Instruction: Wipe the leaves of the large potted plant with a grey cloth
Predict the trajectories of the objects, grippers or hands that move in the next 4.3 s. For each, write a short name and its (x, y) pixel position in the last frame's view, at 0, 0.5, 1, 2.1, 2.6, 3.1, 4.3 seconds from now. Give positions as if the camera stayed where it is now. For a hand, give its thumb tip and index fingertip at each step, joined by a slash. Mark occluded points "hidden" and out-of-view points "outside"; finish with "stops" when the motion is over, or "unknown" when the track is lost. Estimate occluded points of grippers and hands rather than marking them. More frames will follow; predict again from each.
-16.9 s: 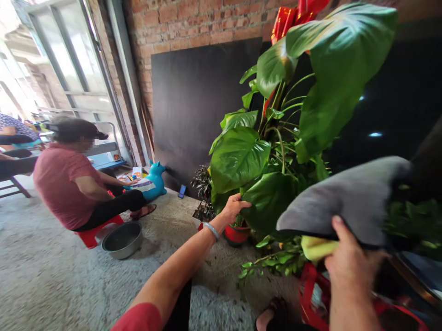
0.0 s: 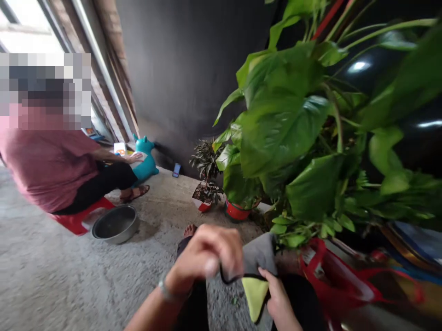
grey and yellow cloth: (254, 267) (312, 190) (288, 311) (342, 302) (326, 311) (318, 286) outside
right hand: (260, 262)/(261, 264) (326, 208)/(323, 202) (290, 302)/(290, 295) (359, 294)/(359, 292) (344, 296)/(348, 288) (331, 275)/(327, 266) outside/(348, 311)

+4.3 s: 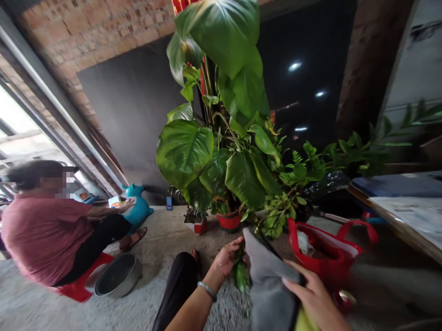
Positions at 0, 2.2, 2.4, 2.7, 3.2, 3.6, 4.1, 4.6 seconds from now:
grey and yellow cloth: (271, 285) (236, 267) (230, 264) (221, 215) (215, 203) (210, 193) (212, 225) (215, 240)
left hand: (241, 248)/(243, 239) (231, 258)/(241, 260) (226, 254)/(229, 257) (222, 212)/(222, 205) unknown
right hand: (287, 274)/(283, 261) (252, 246)/(246, 247) (250, 236)/(251, 228) (256, 200)/(261, 201) (247, 213)/(254, 209) (236, 217)/(242, 211) (238, 214)/(242, 216) (245, 220)/(251, 219)

